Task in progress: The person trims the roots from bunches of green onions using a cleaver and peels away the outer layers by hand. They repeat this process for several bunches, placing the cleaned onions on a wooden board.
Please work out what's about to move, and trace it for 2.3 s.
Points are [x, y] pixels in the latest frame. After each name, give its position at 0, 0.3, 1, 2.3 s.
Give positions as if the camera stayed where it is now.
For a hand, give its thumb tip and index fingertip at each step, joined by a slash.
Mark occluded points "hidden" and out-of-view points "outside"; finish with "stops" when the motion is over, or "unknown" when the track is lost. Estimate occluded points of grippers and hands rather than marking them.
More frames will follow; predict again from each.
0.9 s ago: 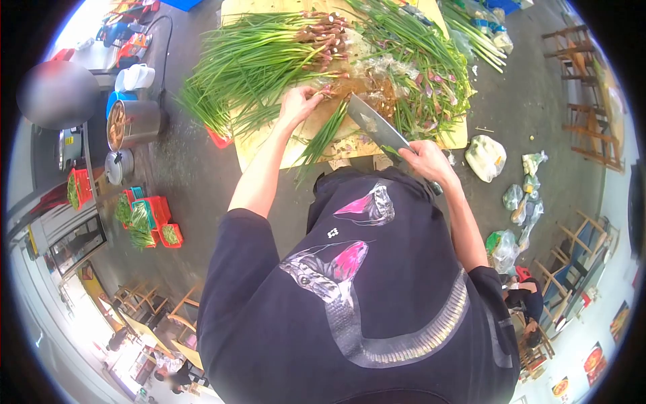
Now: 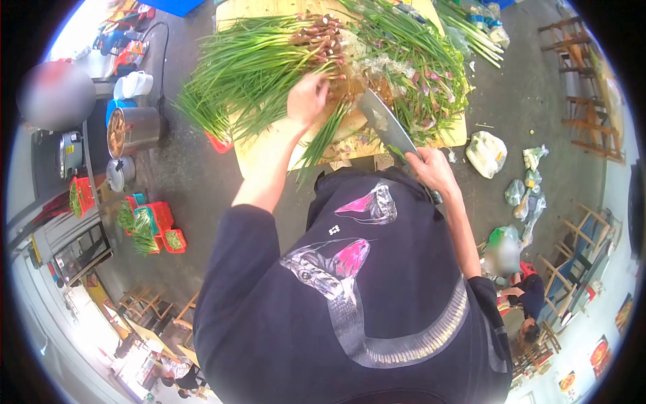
small bunch of green onions: [325, 134] [325, 134] [325, 126] [284, 116]
left hand: [327, 90]/[327, 79] [326, 106]/[325, 98] [345, 106]/[340, 95] [319, 107]/[315, 105]
right hand: [408, 155]/[415, 168] [405, 156]/[413, 164] [397, 151]/[400, 163] [396, 154]/[400, 165]

